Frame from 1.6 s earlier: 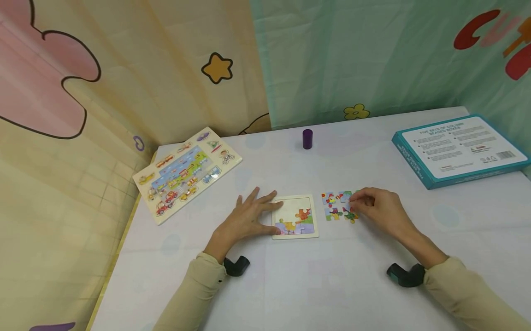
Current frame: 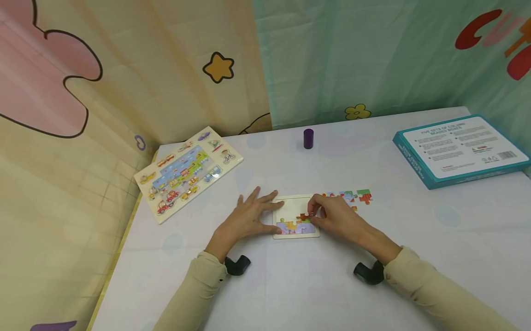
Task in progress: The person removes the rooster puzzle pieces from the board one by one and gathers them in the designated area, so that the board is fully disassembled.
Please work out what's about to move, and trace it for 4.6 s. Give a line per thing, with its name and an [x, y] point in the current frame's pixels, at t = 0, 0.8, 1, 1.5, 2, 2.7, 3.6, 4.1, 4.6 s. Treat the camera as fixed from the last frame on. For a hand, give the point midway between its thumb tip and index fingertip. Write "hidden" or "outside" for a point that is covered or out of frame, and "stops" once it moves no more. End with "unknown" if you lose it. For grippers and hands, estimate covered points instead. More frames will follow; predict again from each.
orange and green puzzle piece: [304, 217] [305, 216] [305, 216] [303, 214] [314, 209] [368, 204] [365, 210] stops
right hand: [310, 218] [307, 220] [306, 219] [306, 215] [318, 207] [376, 201] [372, 210] [373, 210] [367, 203]

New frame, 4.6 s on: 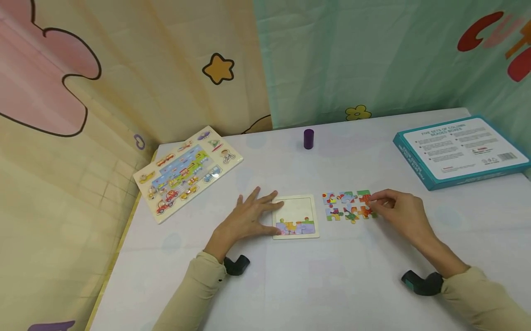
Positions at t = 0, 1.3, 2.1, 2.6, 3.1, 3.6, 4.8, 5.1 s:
purple and pink corner puzzle piece: [282, 228] [282, 228] [285, 218] [327, 213] [337, 222] [337, 231] [337, 232] hidden
right hand: [368, 203] [285, 228] [288, 216] [331, 211] [342, 220] [342, 229] [338, 228] [315, 225]

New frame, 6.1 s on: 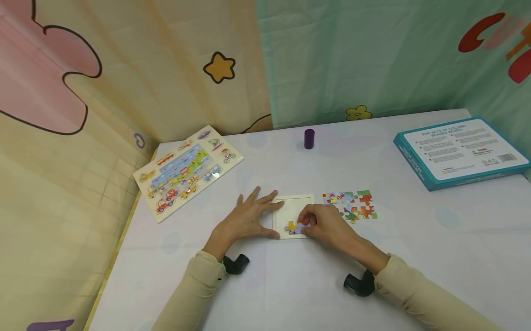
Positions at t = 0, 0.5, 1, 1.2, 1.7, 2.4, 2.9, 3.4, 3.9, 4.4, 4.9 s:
yellow and purple puzzle piece: [295, 228] [294, 226] [309, 219] [322, 218] [361, 222] [356, 230] stops
right hand: [300, 229] [298, 226] [314, 217] [329, 216] [368, 216] [362, 227] [360, 227] [362, 228] [357, 221] [320, 222] [311, 227]

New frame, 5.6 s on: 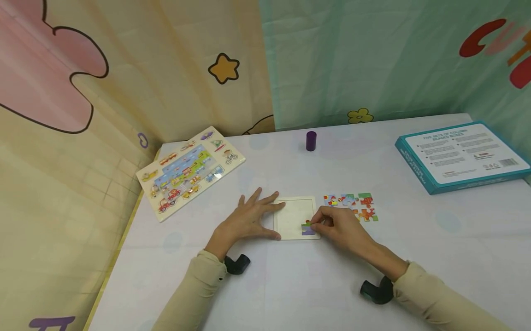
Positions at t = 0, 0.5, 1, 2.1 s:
purple and green corner puzzle piece: [308, 228] [309, 219] [353, 212] [378, 232]
right hand: [312, 229] [314, 217] [357, 207] [383, 226]

